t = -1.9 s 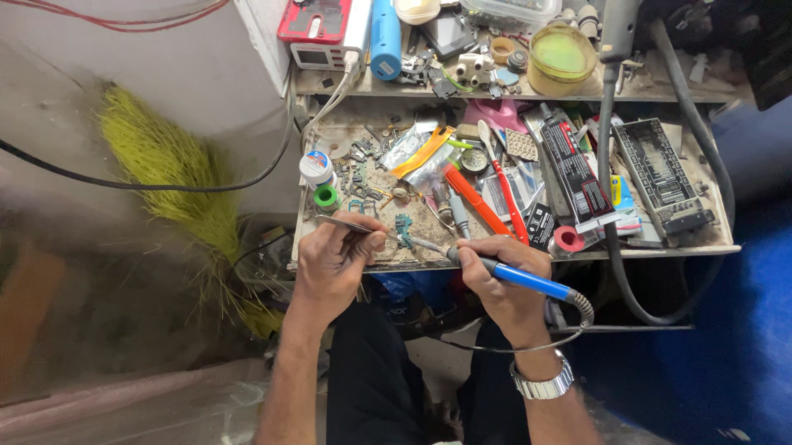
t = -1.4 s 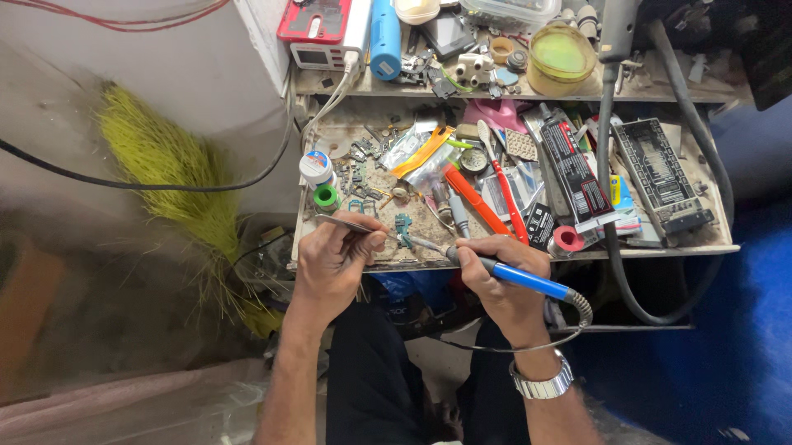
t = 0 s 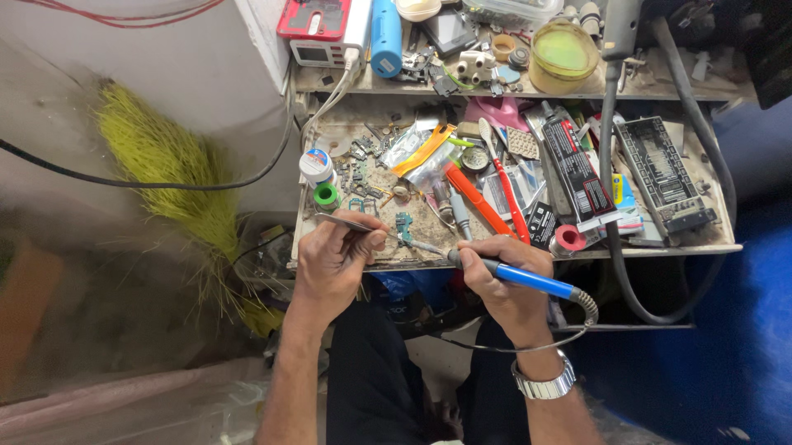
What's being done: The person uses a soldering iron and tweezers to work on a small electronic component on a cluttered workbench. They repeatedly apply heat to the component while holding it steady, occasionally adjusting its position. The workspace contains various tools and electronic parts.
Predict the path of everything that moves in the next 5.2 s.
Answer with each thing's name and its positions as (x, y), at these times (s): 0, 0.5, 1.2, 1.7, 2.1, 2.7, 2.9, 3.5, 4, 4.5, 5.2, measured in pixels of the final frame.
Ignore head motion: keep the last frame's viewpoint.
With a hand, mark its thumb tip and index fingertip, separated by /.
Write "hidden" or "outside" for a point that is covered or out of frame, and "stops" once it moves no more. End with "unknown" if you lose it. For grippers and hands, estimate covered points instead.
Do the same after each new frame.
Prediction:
right hand: (466, 252)/(465, 245) (466, 251)/(466, 243) (467, 249)/(468, 242) (467, 250)/(467, 243) (468, 249)/(468, 242) (467, 250)/(468, 241) (467, 250)/(468, 241) (477, 247)/(474, 227) (477, 248)/(471, 238) stops

